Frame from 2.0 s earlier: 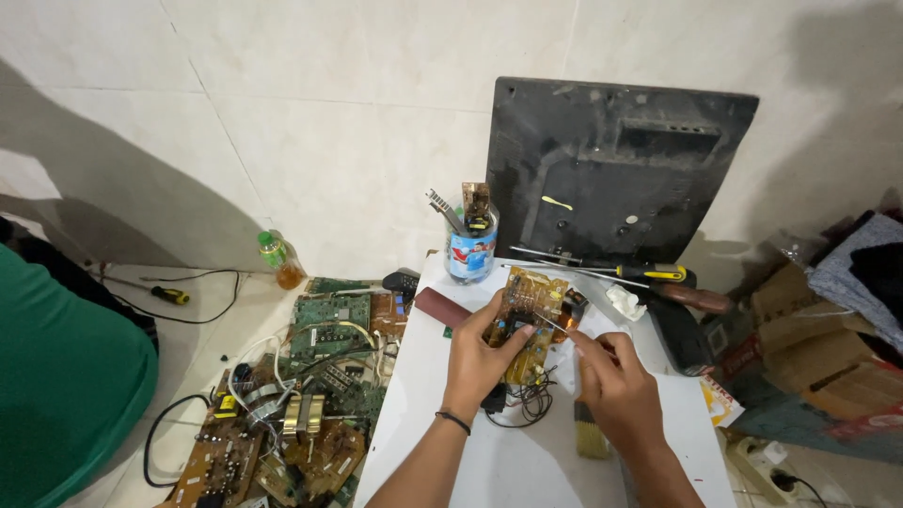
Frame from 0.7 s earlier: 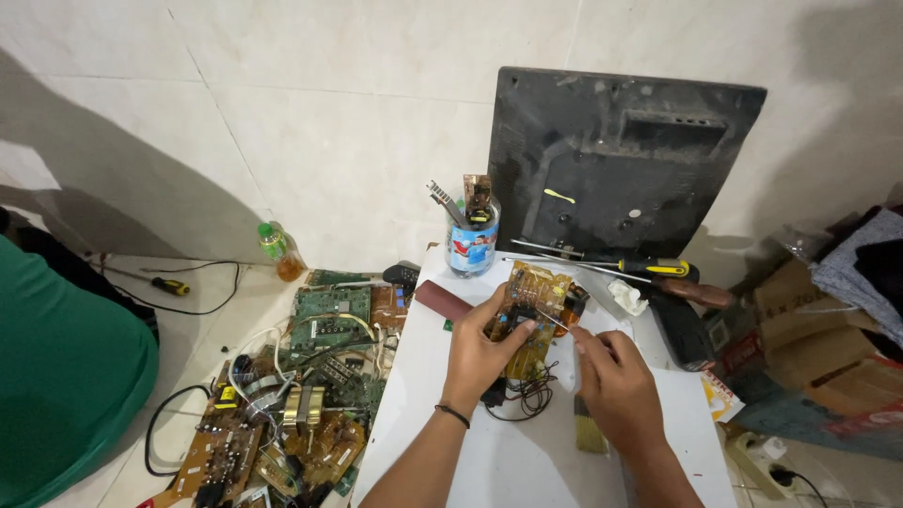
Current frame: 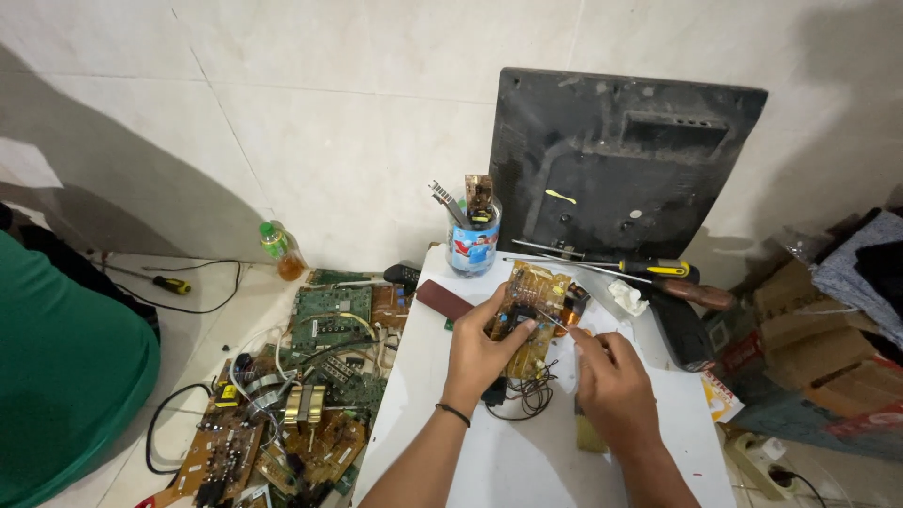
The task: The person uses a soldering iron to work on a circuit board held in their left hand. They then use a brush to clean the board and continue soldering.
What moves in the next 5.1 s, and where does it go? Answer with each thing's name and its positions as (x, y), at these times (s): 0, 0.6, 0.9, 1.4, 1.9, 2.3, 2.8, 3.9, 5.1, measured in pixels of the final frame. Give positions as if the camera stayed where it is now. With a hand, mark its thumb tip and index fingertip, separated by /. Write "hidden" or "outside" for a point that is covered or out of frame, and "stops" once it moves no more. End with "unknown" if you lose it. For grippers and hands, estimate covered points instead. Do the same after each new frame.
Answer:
thin metal screwdriver-like tool: (569, 329) (571, 325) (571, 324) (571, 325) (572, 323) (568, 323) (582, 317) (555, 333) (575, 350)
left hand: (532, 323)/(507, 281) (538, 329)/(515, 288) (538, 328)/(515, 287) (540, 329)/(517, 289) (539, 329)/(515, 288) (540, 330)/(518, 288) (539, 329)/(518, 287) (511, 309)/(499, 279) (506, 307)/(495, 279)
right hand: (586, 351)/(575, 326) (589, 346)/(576, 324) (587, 348)/(577, 325) (585, 347)/(575, 324) (586, 348)/(576, 322) (585, 350)/(570, 323) (601, 347)/(587, 316) (587, 358)/(559, 332) (587, 360)/(577, 352)

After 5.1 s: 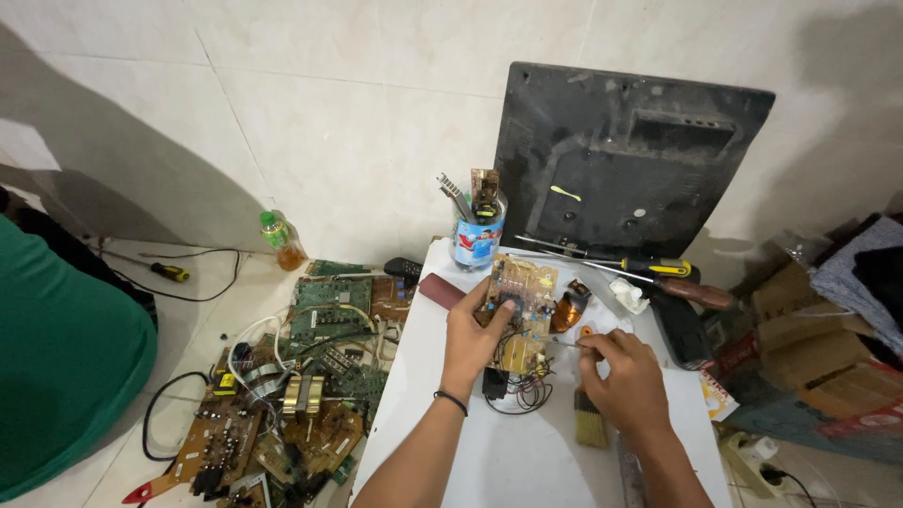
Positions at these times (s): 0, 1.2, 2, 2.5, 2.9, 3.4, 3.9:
right hand: (589, 356)/(579, 347) (574, 348)/(582, 364) (585, 337)/(587, 367) (586, 340)/(595, 359) (588, 338)/(600, 369) (586, 336)/(608, 375) (588, 335)/(613, 373)

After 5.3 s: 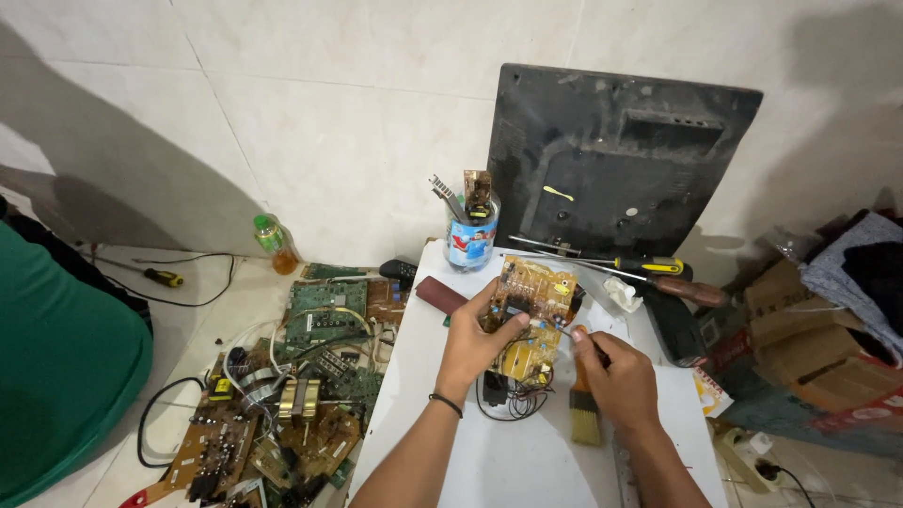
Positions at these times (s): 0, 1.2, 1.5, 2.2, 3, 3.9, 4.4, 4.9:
thin metal screwdriver-like tool: (573, 336) (574, 337) (595, 324) (572, 332) (572, 334) (593, 328) (565, 336) (580, 330)
left hand: (526, 316)/(497, 277) (522, 312)/(496, 277) (512, 306)/(488, 274) (532, 321)/(509, 281) (535, 323)/(512, 283) (538, 327)/(518, 284) stops
right hand: (578, 339)/(582, 358) (579, 338)/(581, 363) (600, 329)/(596, 331) (578, 339)/(582, 345) (572, 342)/(576, 360) (590, 333)/(589, 348) (565, 345)/(571, 365) (577, 340)/(572, 345)

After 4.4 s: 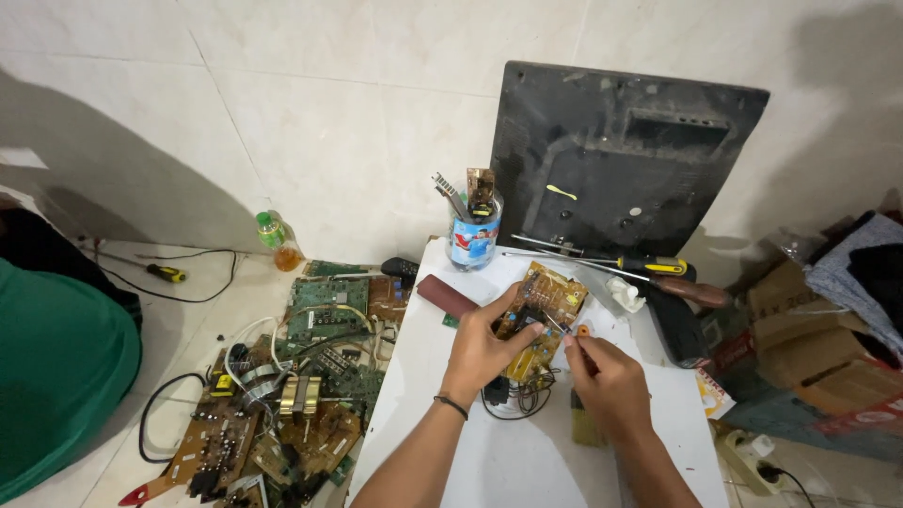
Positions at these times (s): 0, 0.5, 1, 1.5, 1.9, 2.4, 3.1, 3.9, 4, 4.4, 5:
thin metal screwdriver-like tool: (567, 336) (582, 329) (573, 334) (584, 329) (577, 324) (587, 322) (577, 320) (583, 309) (588, 304) (577, 340) (573, 345)
left hand: (542, 326)/(522, 283) (541, 327)/(523, 283) (539, 325)/(515, 281) (515, 306)/(515, 282) (509, 300)/(506, 280) (503, 298)/(498, 280) stops
right hand: (567, 345)/(573, 365) (579, 340)/(573, 344) (573, 344)/(567, 342) (584, 340)/(575, 326) (572, 348)/(574, 307) (580, 344)/(591, 304) (571, 344)/(574, 307) (581, 335)/(587, 304) (586, 335)/(591, 307) (594, 339)/(597, 311) (582, 337)/(590, 312)

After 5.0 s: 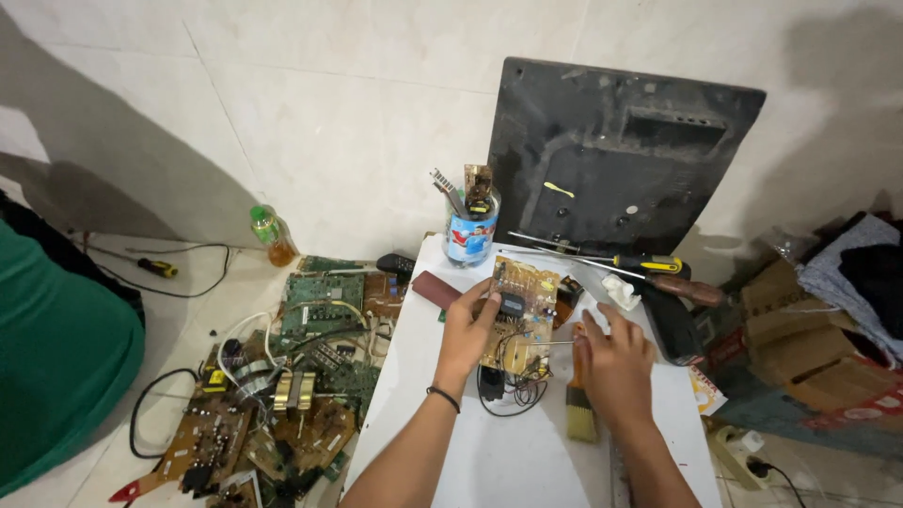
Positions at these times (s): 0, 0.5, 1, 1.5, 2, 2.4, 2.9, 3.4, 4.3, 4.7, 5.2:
thin metal screwdriver-like tool: (569, 343) (569, 332) (565, 334) (665, 288) (583, 315) (559, 319) (568, 317) (588, 297) (563, 331) (554, 342) (562, 332)
right hand: (577, 335)/(585, 311) (568, 343)/(571, 338) (562, 345)/(569, 353) (654, 298)/(628, 293) (576, 329)/(573, 326) (570, 330)/(563, 345) (568, 332)/(568, 339) (593, 314)/(583, 297) (561, 333)/(566, 352) (552, 337)/(569, 365) (551, 332)/(576, 360)

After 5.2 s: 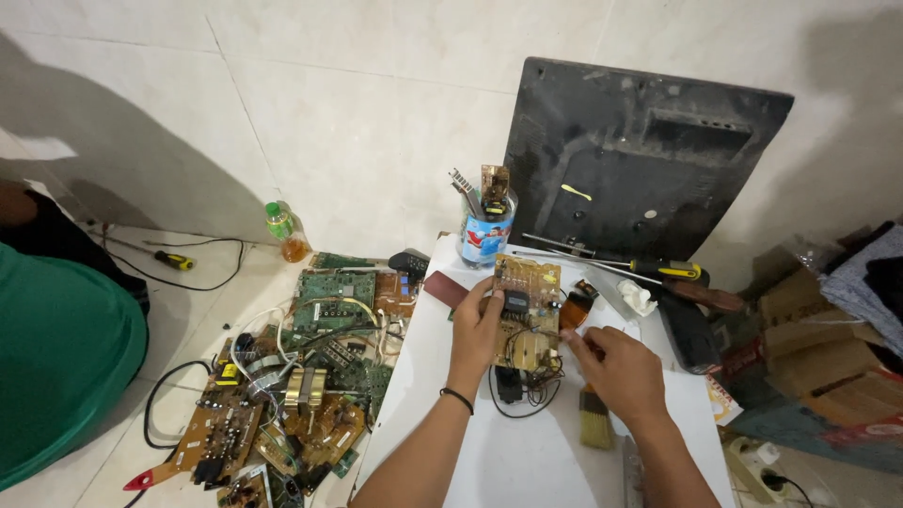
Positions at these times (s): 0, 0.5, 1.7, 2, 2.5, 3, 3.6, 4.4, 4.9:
thin metal screwdriver-like tool: (578, 336) (580, 345) (589, 339) (583, 342) (587, 325) (610, 316) (620, 320) (567, 323) (559, 321)
right hand: (567, 336)/(592, 365) (562, 338)/(583, 369) (575, 335)/(584, 349) (563, 335)/(586, 368) (573, 324)/(579, 363) (618, 310)/(607, 347) (613, 318)/(617, 341) (590, 341)/(567, 319) (580, 344)/(559, 317)

